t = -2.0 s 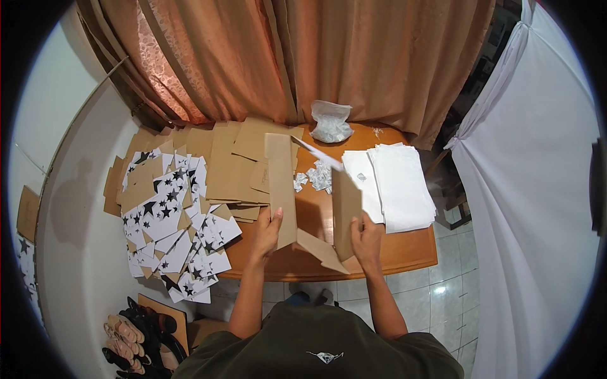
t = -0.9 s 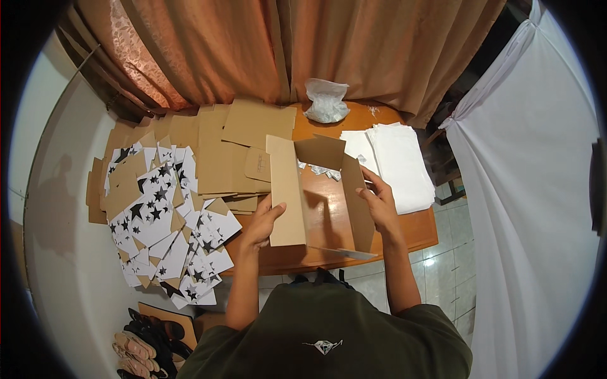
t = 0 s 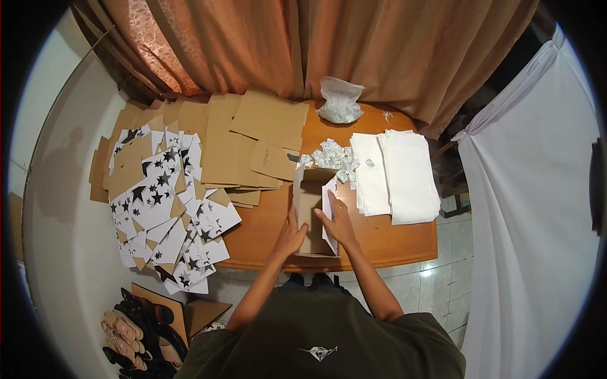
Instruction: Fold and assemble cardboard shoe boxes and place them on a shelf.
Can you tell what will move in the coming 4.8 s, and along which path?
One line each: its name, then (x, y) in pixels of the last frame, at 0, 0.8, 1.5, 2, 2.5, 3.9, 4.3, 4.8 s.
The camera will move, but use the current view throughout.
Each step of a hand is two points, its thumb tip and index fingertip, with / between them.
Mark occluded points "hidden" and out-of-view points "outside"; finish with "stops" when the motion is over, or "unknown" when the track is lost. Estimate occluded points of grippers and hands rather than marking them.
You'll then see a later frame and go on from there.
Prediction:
left hand: (307, 223)/(291, 204) (313, 221)/(306, 198) (316, 227)/(310, 200) (315, 228)/(309, 200) (315, 225)/(307, 197) (314, 228)/(305, 197) (305, 229)/(305, 200) (310, 215)/(312, 196)
right hand: (317, 212)/(330, 190) (317, 213)/(326, 193) (321, 200)/(329, 175) (316, 204)/(329, 178) (320, 204)/(327, 186) (325, 201)/(337, 181) (341, 186)/(346, 172) (329, 202)/(326, 194)

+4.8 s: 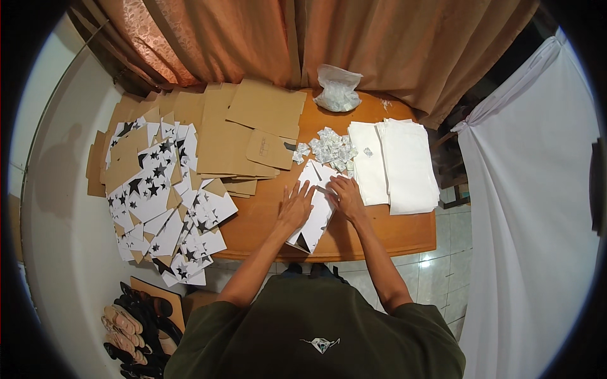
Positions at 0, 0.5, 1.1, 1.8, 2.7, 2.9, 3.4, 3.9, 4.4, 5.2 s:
left hand: (310, 207)/(312, 187) (309, 205)/(312, 185) (308, 202)/(310, 184) (301, 204)/(303, 191) (302, 217)/(308, 207) (300, 219)/(308, 213) (296, 220)/(307, 210) (295, 219)/(308, 210) (295, 219)/(308, 209) (309, 240)/(307, 205)
right hand: (331, 194)/(327, 185) (335, 193)/(322, 182) (329, 196)/(318, 183) (324, 201)/(324, 186) (318, 229)/(321, 221) (320, 222)/(323, 215) (318, 217)/(329, 211) (320, 216)/(333, 212) (321, 218)/(331, 213) (318, 223)/(329, 208)

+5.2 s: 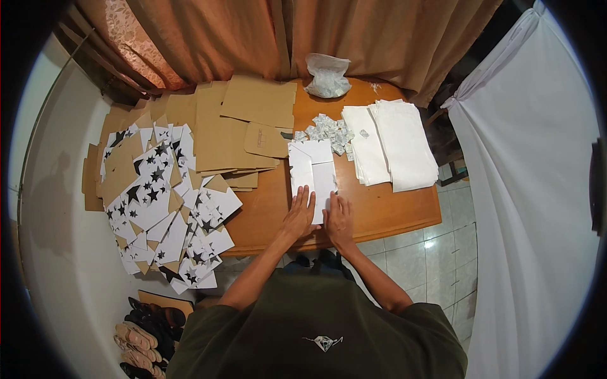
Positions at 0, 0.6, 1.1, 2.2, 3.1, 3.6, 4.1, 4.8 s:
white cardboard shoe box with black stars: (312, 182) (312, 179) (339, 143) (317, 196) (319, 188) (320, 188) (319, 185) (317, 177)
left hand: (318, 227)/(312, 192) (309, 202)/(286, 177) (295, 188)/(295, 156) (304, 205)/(288, 195) (287, 186)/(275, 171) (297, 212)/(283, 186) (287, 173)/(284, 159) (275, 162)/(275, 169)
right hand: (326, 208)/(335, 192) (327, 193)/(335, 180) (381, 174)/(369, 156) (346, 190)/(346, 187) (354, 192)/(364, 188) (342, 210)/(347, 189) (345, 168)/(354, 148) (356, 159)/(355, 166)

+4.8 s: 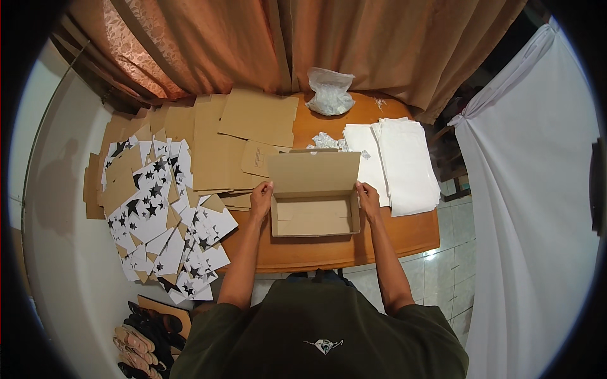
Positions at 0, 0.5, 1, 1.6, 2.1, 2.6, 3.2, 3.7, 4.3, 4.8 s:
left hand: (273, 182)/(272, 188) (269, 186)/(266, 189) (273, 218)/(272, 208) (280, 220)/(275, 210) (298, 238)/(298, 234) (298, 241)/(298, 237) (293, 243)/(297, 237) (301, 203)/(299, 196) (296, 160)/(294, 148) (296, 167)/(295, 161)
right hand: (355, 182)/(355, 187) (359, 187)/(359, 189) (353, 215)/(352, 206) (350, 214)/(352, 204) (334, 237)/(333, 231) (331, 240)/(333, 234) (333, 240)/(332, 234) (329, 207)/(331, 197) (320, 159)/(321, 145) (327, 167)/(324, 160)

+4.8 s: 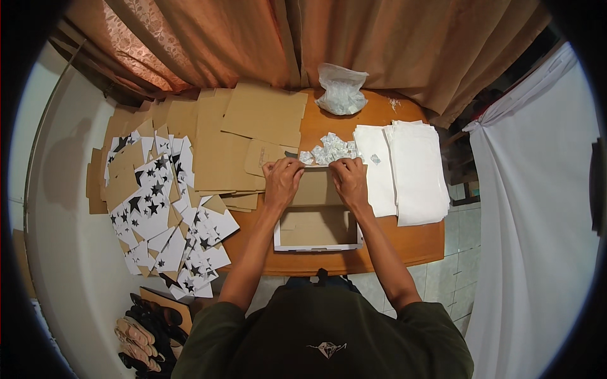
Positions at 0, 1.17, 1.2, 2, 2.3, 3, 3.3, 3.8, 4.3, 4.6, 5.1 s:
white cardboard shoe box with black stars: (318, 209) (319, 223) (319, 223) (318, 220) (318, 220) (318, 220) (318, 220) (309, 215) (302, 227) (246, 257) outside
left hand: (303, 172)/(302, 166) (310, 242)/(310, 234) (309, 241)/(310, 234) (309, 243)/(309, 235) (313, 245)/(311, 236) (316, 245)/(316, 233) (314, 242)/(316, 233) (333, 258)/(312, 244) (300, 253)/(271, 236) (264, 290)/(222, 283) outside
right hand: (335, 173)/(333, 166) (330, 242)/(329, 239) (330, 242)/(329, 238) (327, 247)/(328, 240) (325, 245)/(329, 240) (330, 245)/(329, 240) (330, 242)/(330, 238) (347, 215)/(347, 209) (330, 239)/(328, 214) (291, 260)/(278, 231) outside/(184, 369)

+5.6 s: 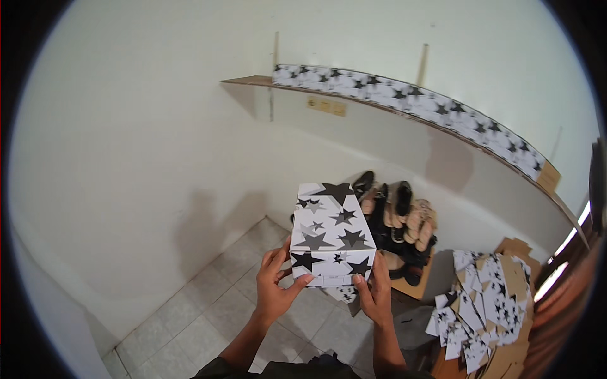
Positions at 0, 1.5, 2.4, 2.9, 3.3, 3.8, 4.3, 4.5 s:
white cardboard shoe box with black stars: (331, 236) (262, 81) (293, 83) (299, 80) (300, 77) (289, 74) stops
left hand: (313, 276)/(291, 238) (217, 85)/(213, 72) (247, 79)/(246, 68) (252, 81)/(254, 74) (252, 80)/(255, 75) (254, 136)/(263, 132) (297, 233)/(309, 233) (321, 261)/(335, 260)
right hand: (356, 276)/(371, 247) (237, 83)/(248, 68) (261, 79)/(274, 68) (257, 83)/(263, 77) (257, 83)/(267, 76) (269, 148)/(286, 149) (293, 284)/(312, 294) (315, 320)/(335, 330)

